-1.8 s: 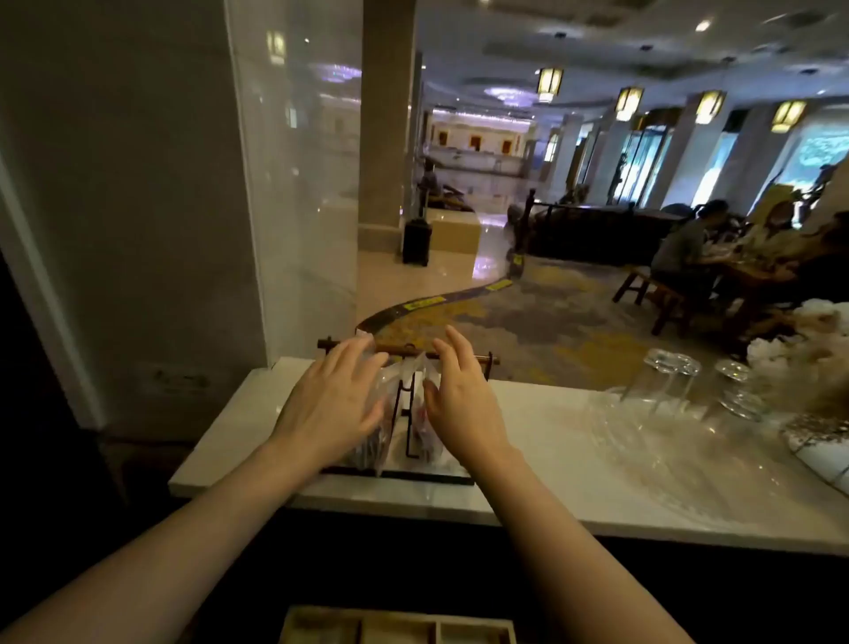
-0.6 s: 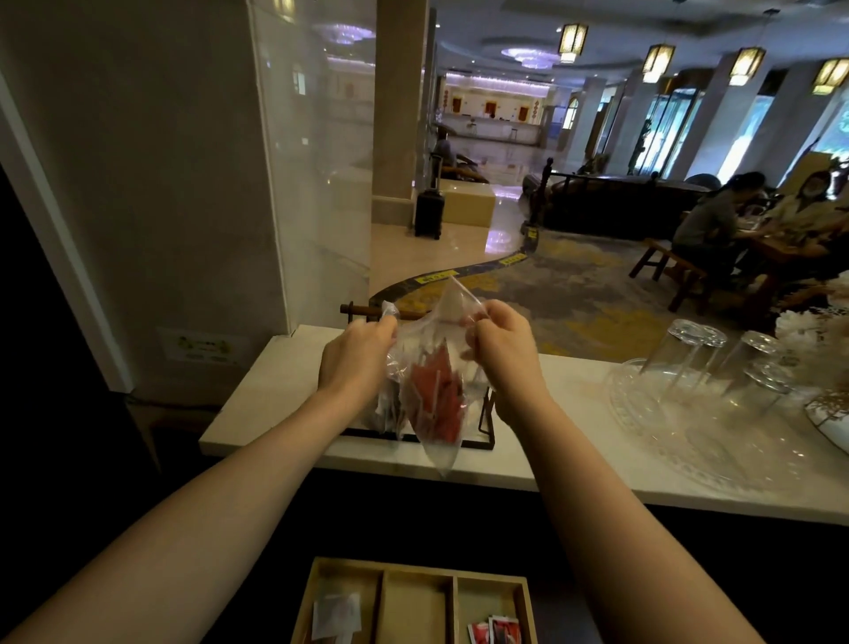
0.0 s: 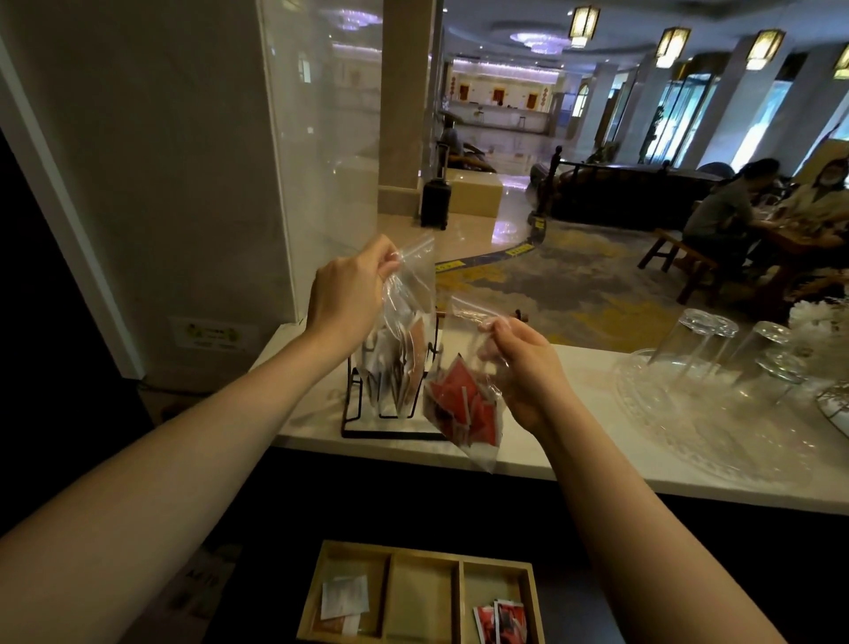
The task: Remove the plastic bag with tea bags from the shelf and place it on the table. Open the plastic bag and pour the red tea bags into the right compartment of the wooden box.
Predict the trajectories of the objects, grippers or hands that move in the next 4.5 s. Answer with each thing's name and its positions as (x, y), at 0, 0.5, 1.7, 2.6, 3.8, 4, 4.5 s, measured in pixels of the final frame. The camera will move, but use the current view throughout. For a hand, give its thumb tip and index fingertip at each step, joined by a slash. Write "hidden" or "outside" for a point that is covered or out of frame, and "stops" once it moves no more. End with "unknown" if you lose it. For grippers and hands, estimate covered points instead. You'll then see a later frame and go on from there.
clear plastic bag for red tea bags: (467, 382) (455, 383) (437, 399) outside outside outside outside
clear plastic bag for brown tea bags: (409, 332) (415, 330) (351, 484) outside outside outside outside
clear plastic bag for white tea bags: (378, 352) (380, 345) (278, 548) outside outside outside outside
bunch of red tea bags: (463, 402) (450, 400) (442, 427) outside outside outside hidden
bunch of brown tea bags: (413, 352) (415, 346) (342, 540) outside outside stops
bunch of white tea bags: (378, 372) (380, 362) (271, 571) outside outside stops
left hand: (400, 259)/(392, 259) (403, 248)/(401, 256) (359, 403)/(360, 403) (342, 627)/(352, 632) outside outside outside
right hand: (494, 319)/(477, 330) (454, 324)/(450, 336) (466, 353)/(456, 368) outside outside outside outside

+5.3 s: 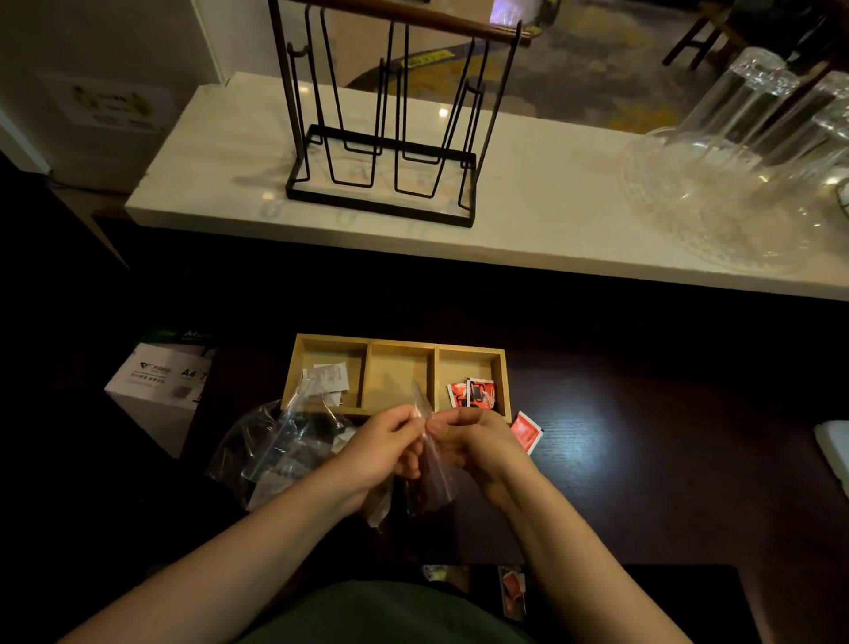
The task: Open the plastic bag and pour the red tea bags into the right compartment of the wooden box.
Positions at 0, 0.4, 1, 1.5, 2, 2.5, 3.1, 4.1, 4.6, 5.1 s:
clear plastic bag for red tea bags: (426, 465) (427, 465) (439, 441) (437, 446) (425, 371) (433, 366) (432, 350) (453, 338) (426, 337) (506, 323)
bunch of red tea bags: hidden hidden (436, 459) (439, 450) (404, 379) (423, 364) (453, 368) (468, 386) stops
left hand: (423, 420)/(430, 437) (426, 422)/(431, 437) (415, 396)/(396, 419) (387, 388)/(393, 398) (367, 381)/(382, 392) (367, 348)/(371, 371) (386, 322)/(384, 341) (431, 296)/(411, 311) (388, 298)/(379, 315) (353, 307)/(363, 320)
right hand: (431, 431)/(424, 427) (436, 432)/(427, 427) (475, 385)/(483, 387) (425, 387)/(439, 391) (489, 322)/(485, 300) (518, 325)/(501, 322) (505, 353)/(501, 344) (508, 364)/(506, 349) (496, 353)/(492, 345) (544, 356)/(544, 358)

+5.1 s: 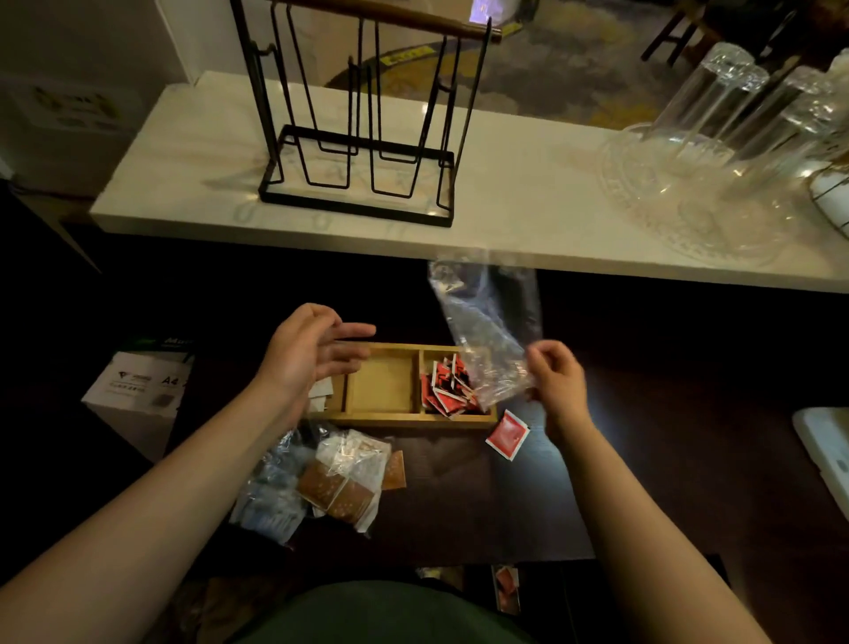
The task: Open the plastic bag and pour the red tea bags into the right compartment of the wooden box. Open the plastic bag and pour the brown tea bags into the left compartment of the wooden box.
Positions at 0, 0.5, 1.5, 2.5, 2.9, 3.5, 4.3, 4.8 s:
clear plastic bag for red tea bags: (488, 323) (525, 382) (507, 383) stops
clear plastic bag for brown tea bags: (342, 471) (338, 469) (363, 455) (367, 457) (365, 448) (381, 447) (385, 442) (369, 457)
bunch of brown tea bags: (342, 481) (342, 479) (369, 474) (372, 478) (367, 478) (375, 468) (385, 455) (373, 464)
left hand: (331, 311)/(341, 325) (304, 404)/(299, 399) (358, 412)/(366, 408) (376, 409)/(370, 417) (370, 400)/(362, 409) (376, 406)/(372, 417) (348, 416)/(348, 413) (365, 401)/(360, 408)
right hand: (527, 355)/(527, 357) (554, 414)/(561, 416) (357, 411)/(362, 398) (367, 415)/(365, 409) (367, 429)/(366, 408) (374, 423)/(371, 414) (433, 395)/(440, 398) (357, 417)/(357, 387)

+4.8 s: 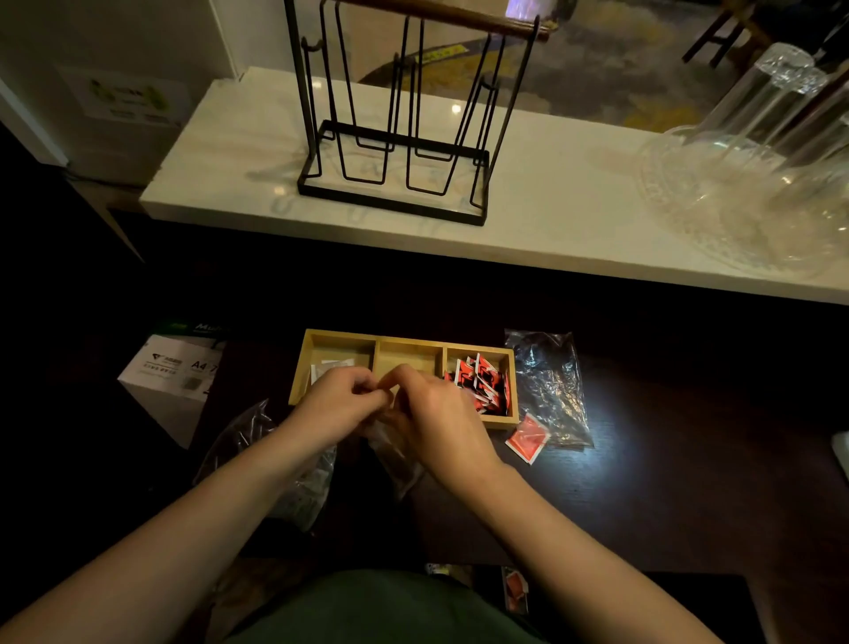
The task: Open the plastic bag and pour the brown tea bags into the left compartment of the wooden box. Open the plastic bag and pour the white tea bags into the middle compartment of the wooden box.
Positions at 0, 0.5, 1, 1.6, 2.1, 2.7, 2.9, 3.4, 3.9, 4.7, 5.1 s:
clear plastic bag for brown tea bags: (395, 449) (378, 427) (341, 359) (283, 345) (285, 329) (300, 318) (301, 313) (304, 312) (366, 301) (544, 374) (541, 369)
clear plastic bag for white tea bags: (268, 467) (268, 467) (268, 467) (268, 467) (268, 467) (268, 467) (268, 467) (268, 467) (268, 467) (285, 476) (336, 459)
bunch of brown tea bags: (397, 457) (381, 433) (313, 369) (301, 360) (326, 368) (343, 376) (342, 374) (332, 373) stops
bunch of white tea bags: (304, 493) (304, 493) (304, 493) (304, 493) (304, 493) (304, 493) (304, 493) (304, 493) (304, 493) (304, 479) (347, 473)
left hand: (390, 394)/(386, 400) (337, 389)/(349, 400) (267, 351)/(291, 362) (213, 287)/(213, 317) (252, 260)/(237, 284) (281, 253)/(267, 270) (282, 251)/(270, 268) (292, 252)/(276, 268) (272, 305)/(263, 315) (332, 451)/(317, 448) (383, 415)/(375, 418)
right hand: (383, 409)/(385, 380) (372, 383)/(372, 380) (387, 301)/(389, 298) (364, 338)/(361, 333) (362, 346)/(357, 339) (375, 341)/(370, 336) (373, 341)/(368, 335) (363, 346)/(362, 343) (451, 349)/(453, 359) (557, 398)/(559, 406) (544, 391)/(557, 375)

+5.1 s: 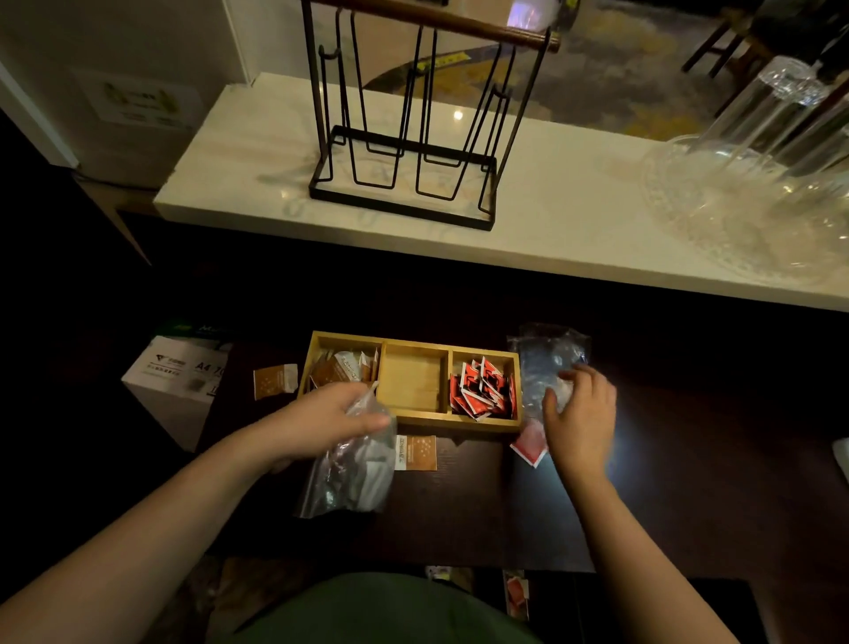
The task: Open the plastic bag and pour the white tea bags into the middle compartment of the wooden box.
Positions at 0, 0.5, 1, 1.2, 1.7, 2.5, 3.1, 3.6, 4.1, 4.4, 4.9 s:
clear plastic bag for white tea bags: (352, 458) (393, 447) (398, 457) (397, 454) (402, 438) (403, 443) (406, 440) (421, 440) (401, 455) (395, 412) (372, 342)
bunch of white tea bags: (363, 471) hidden hidden hidden hidden hidden hidden (421, 457) (402, 457) (400, 418) (346, 357)
left hand: (393, 416)/(385, 419) (392, 424)/(391, 406) (398, 427)/(403, 441) (407, 414)/(406, 428) (411, 416)/(408, 426) (415, 408)/(416, 425) (417, 409)/(426, 425) (396, 426)/(392, 436) (404, 400)/(391, 423) (352, 364)/(359, 390) (307, 347)/(327, 360)
right hand: (550, 394)/(563, 378) (409, 407)/(407, 400) (401, 425)/(405, 417) (380, 444)/(395, 405) (406, 423)/(400, 409) (415, 425)/(407, 407) (417, 420)/(411, 402) (465, 399)/(466, 384) (387, 454)/(392, 391) (390, 376)/(398, 372) (441, 302)/(432, 284)

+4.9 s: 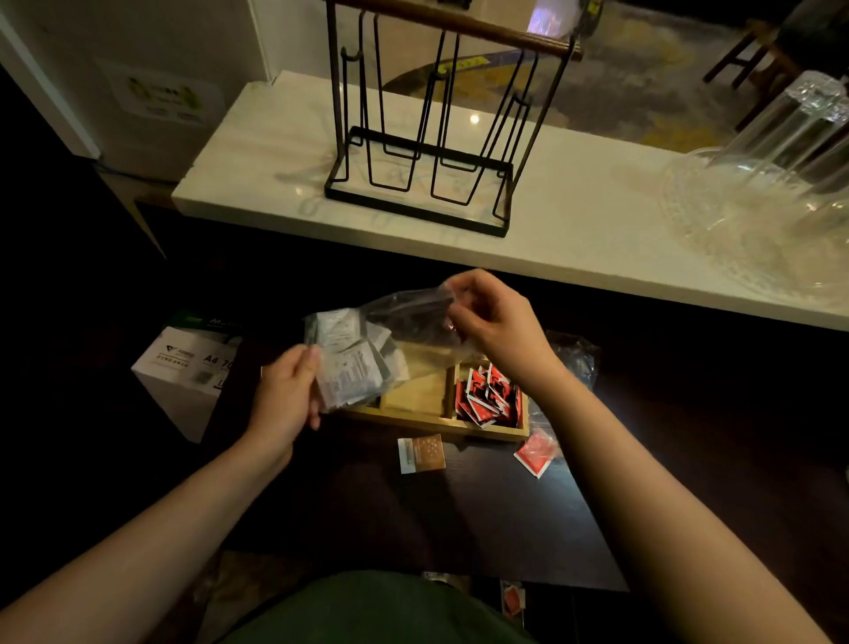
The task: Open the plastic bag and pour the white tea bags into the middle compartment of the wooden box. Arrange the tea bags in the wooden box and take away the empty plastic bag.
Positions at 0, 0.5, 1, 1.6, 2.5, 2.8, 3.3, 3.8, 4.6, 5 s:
clear plastic bag for white tea bags: (381, 345) (372, 338) (382, 343) (390, 341) (557, 350) (576, 388) (565, 388) stops
bunch of white tea bags: (353, 359) (372, 349) (424, 376) stops
brown tea bag with white edge: (422, 454) (422, 454) (422, 454) (422, 454) (422, 454) (422, 454) (422, 454) (418, 451) (379, 398) (359, 388)
brown tea bag with white edge: (286, 376) (286, 376) (286, 376) (286, 376) (286, 376) (286, 376) (299, 373) (338, 389) hidden hidden
left hand: (315, 347)/(334, 361) (319, 312)/(313, 344) (356, 300)/(335, 330) (353, 292)/(334, 319) (287, 321)/(290, 305) (282, 411)/(293, 360) (277, 402)/(288, 383) (322, 414)/(317, 415) (360, 389)/(372, 346) (363, 373)/(350, 332)
right hand: (451, 309)/(443, 290) (436, 331)/(429, 326) (449, 359)/(439, 351) (452, 366)/(442, 354) (586, 384)/(588, 393) (603, 422)/(597, 432) (613, 393)/(643, 408) (433, 465)/(421, 438) (386, 404)/(379, 388) (371, 392)/(362, 373)

